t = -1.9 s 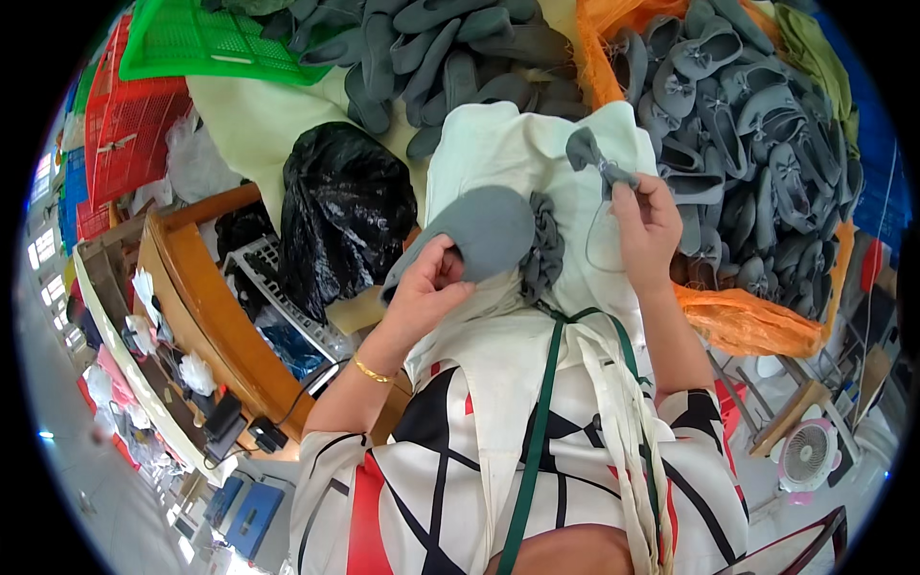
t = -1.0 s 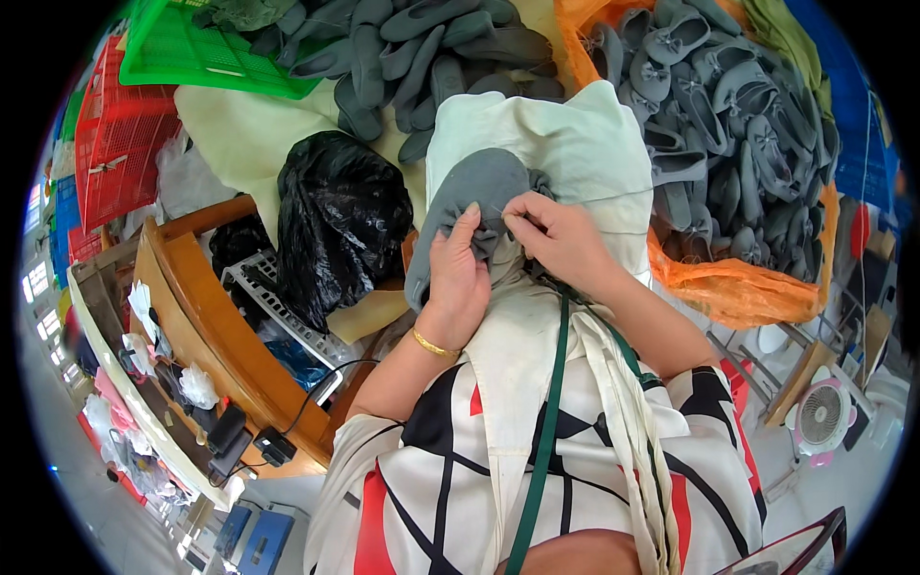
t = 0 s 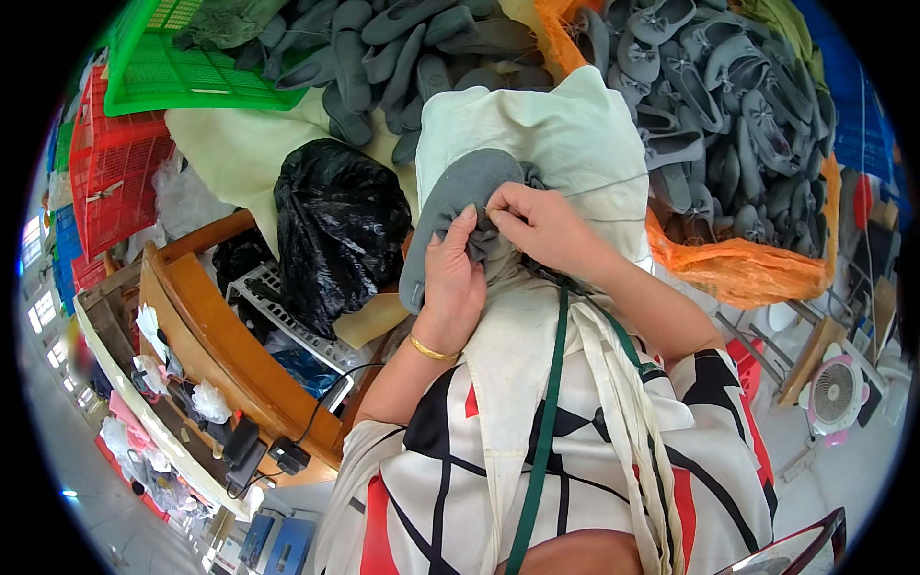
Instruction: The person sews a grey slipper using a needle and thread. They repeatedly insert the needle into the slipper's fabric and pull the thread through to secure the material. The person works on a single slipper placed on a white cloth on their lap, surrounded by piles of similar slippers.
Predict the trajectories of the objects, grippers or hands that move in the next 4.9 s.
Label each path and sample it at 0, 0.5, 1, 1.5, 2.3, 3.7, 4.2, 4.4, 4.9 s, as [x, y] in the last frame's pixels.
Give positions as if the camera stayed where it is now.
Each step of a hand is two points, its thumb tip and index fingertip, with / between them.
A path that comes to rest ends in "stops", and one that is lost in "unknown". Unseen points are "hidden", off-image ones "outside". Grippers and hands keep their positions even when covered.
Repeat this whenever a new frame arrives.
grey slipper: [451, 213] [451, 211] [450, 214] [446, 221] [539, 221] [522, 204] stops
grey fabric bow: [477, 233] [477, 231] [479, 234] [481, 229] [537, 232] [514, 250] [515, 250] [516, 249] [534, 249]
sewing needle with thread: [492, 211] [491, 212] [471, 201] [499, 178] [839, 274] [528, 258] [528, 258] [528, 257] [539, 261]
left hand: [469, 210]/[466, 197] [465, 204]/[463, 198] [475, 212]/[472, 199] [478, 224]/[484, 212] [551, 235]/[539, 223] [501, 248]/[510, 250] [503, 248]/[513, 248] [502, 248]/[515, 248] [522, 261]/[524, 249]
right hand: [498, 218]/[500, 215] [501, 219]/[499, 212] [490, 209]/[494, 197] [486, 190]/[490, 194] [858, 283]/[854, 277] [547, 268]/[539, 259] [548, 269]/[538, 260] [547, 268]/[537, 258] [546, 271]/[544, 270]

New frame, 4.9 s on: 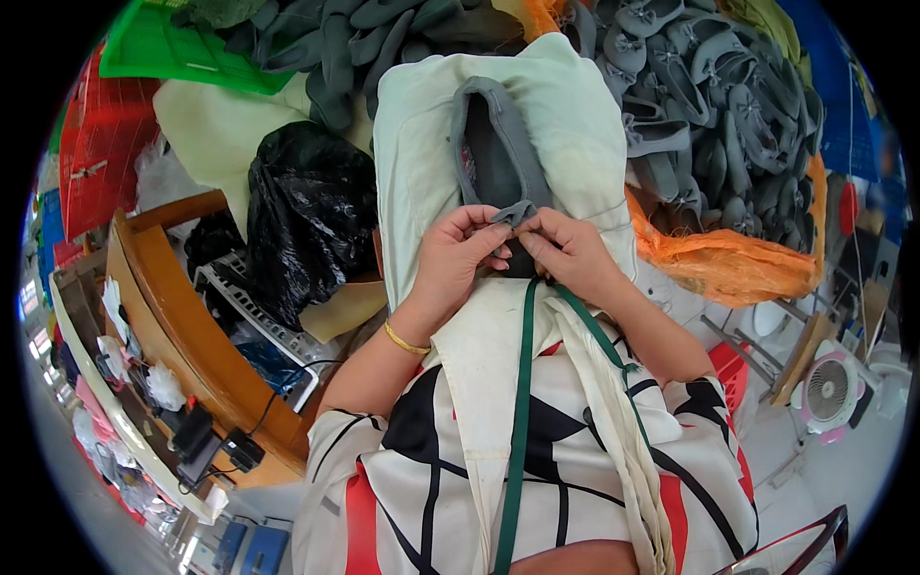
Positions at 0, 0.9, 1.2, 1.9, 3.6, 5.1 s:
grey slipper: [499, 165] [491, 161] [492, 162] [483, 170] [484, 180] [486, 181]
grey fabric bow: [513, 216] [512, 213] [514, 220] [473, 236] [478, 257] [484, 259]
sewing needle with thread: [519, 230] hidden hidden [505, 198] [851, 206] [485, 251]
left hand: [499, 226]/[502, 216] [504, 224]/[507, 222] [509, 230]/[510, 230] [479, 242]/[477, 235] [469, 264]/[471, 252] [472, 271]/[475, 260]
right hand: [526, 241]/[524, 241] [515, 218]/[517, 211] [525, 225]/[516, 213] [502, 214]/[499, 206] [832, 200]/[836, 191] [504, 253]/[495, 246]

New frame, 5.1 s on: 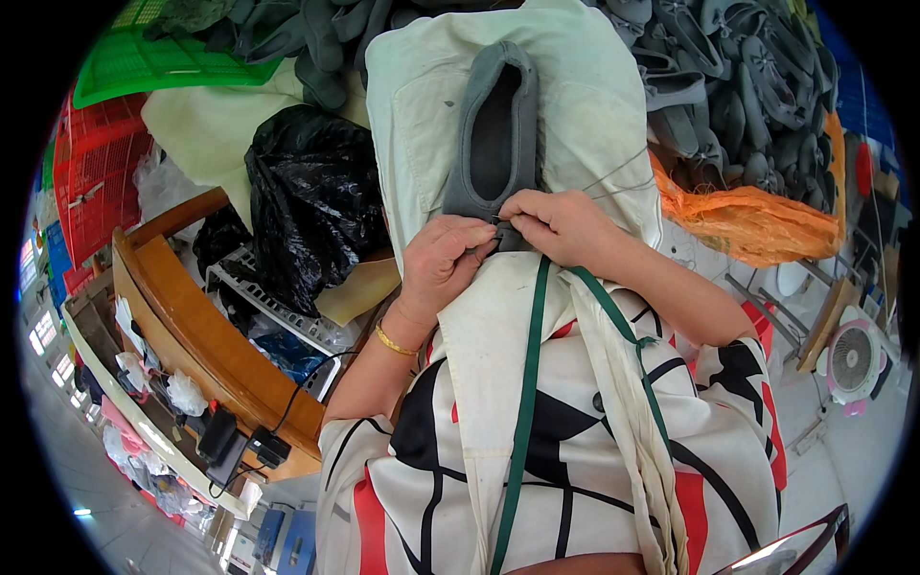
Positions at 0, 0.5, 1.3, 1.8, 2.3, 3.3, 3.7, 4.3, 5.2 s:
grey fabric bow: [499, 229] [495, 232] [494, 226] [494, 227] [488, 222] [484, 221] [481, 220] [482, 220] [486, 229]
sewing needle with thread: [499, 220] [494, 214] [497, 187] hidden hidden [492, 220] [485, 216] [487, 214] [478, 207]
left hand: [487, 243]/[489, 230] [487, 241]/[490, 229] [480, 235]/[487, 223] [482, 233]/[484, 218] [482, 231]/[475, 211] [477, 229]/[471, 219] [473, 229]/[472, 222] [474, 232]/[467, 218] [476, 238]/[482, 222]
right hand: [519, 220]/[509, 214] [501, 211]/[503, 201] [473, 173]/[479, 185] unknown

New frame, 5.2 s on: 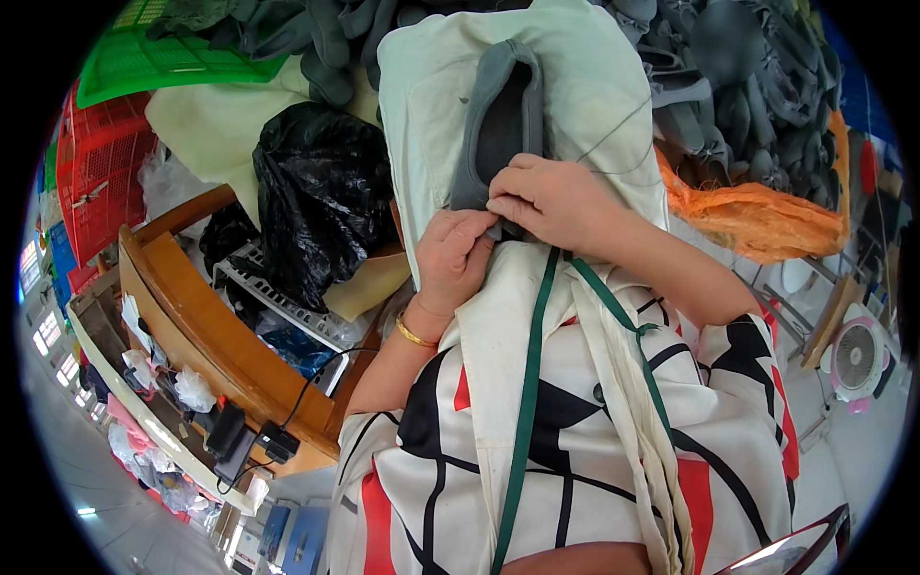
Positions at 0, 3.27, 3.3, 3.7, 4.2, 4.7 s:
grey slipper: [499, 137] [501, 135] [501, 135] [500, 133] [498, 139] [442, 94]
grey fabric bow: [497, 224] [496, 217] [496, 217] [495, 218] [499, 208] [394, 149]
sewing needle with thread: [490, 203] [499, 168] [497, 174] [489, 174] [502, 144] [616, 173]
left hand: [487, 233]/[493, 217] [471, 222]/[485, 203] [471, 223]/[484, 204] [479, 223]/[484, 207] [484, 233]/[452, 221] [351, 151]/[333, 125]
right hand: [500, 202]/[510, 200] [531, 198]/[530, 185] [530, 200]/[528, 188] [516, 193]/[520, 185] [510, 174]/[518, 167] [625, 185]/[629, 177]

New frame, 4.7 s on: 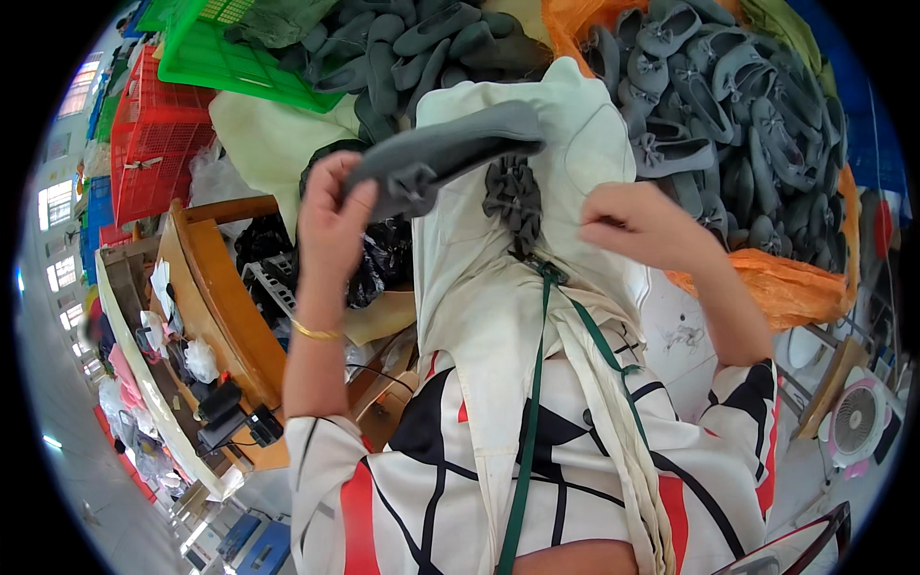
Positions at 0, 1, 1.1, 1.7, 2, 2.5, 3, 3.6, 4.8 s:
grey slipper: [448, 151] [471, 197] [471, 196] [474, 196] [476, 195] [475, 187] [477, 191] [479, 189] [471, 204]
grey fabric bow: [407, 190] [458, 175] [461, 176] [467, 179] [468, 177] [460, 165] [456, 170] [454, 156] [449, 175]
sewing needle with thread: [582, 223] [468, 141] [473, 144] [473, 150] [472, 148] [510, 115] [537, 138] [605, 167] [462, 169]
left hand: [374, 186]/[364, 164] [458, 189]/[442, 181] [459, 191]/[444, 181] [465, 192]/[458, 186] [466, 186]/[465, 187] [447, 162]/[456, 174] [442, 169]/[443, 174] [445, 170]/[440, 154] [444, 162]/[442, 169]
right hand: [588, 233]/[595, 227] [479, 179]/[472, 160] [483, 184]/[474, 164] [488, 181]/[475, 165] [480, 176]/[482, 166] [502, 130]/[522, 130] [554, 115]/[564, 143] [594, 184]/[596, 180] [480, 179]/[478, 175]

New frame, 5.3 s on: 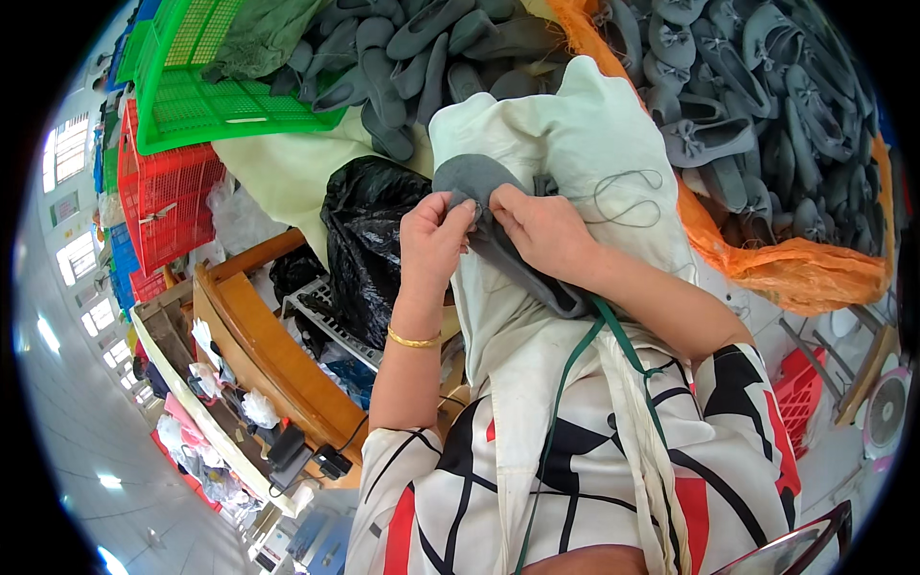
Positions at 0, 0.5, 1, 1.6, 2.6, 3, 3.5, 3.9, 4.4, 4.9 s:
grey slipper: [503, 241] [509, 242] [511, 243] [501, 246] [519, 249] [520, 236] [516, 233] [517, 238] [518, 237] [523, 247]
grey fabric bow: [476, 213] [473, 213] [472, 214] [457, 216] [471, 211] [480, 210] [475, 200] [478, 200] [467, 203] [487, 196]
sewing needle with thread: [486, 210] [483, 204] [479, 205] [472, 214] [465, 170] hidden [590, 128] [517, 178] [473, 119] [523, 150]
left hand: [470, 203]/[472, 206] [466, 201]/[469, 202] [462, 203]/[467, 204] [450, 207]/[462, 203] [470, 199]/[474, 203] [476, 195]/[477, 201] [452, 210]/[452, 231] [482, 223]/[475, 217] [499, 215]/[464, 185] [492, 203]/[484, 177]
right hand: [501, 214]/[504, 209] [508, 212]/[504, 206] [503, 210]/[501, 206] [494, 221]/[494, 210] [464, 151]/[469, 165] unknown

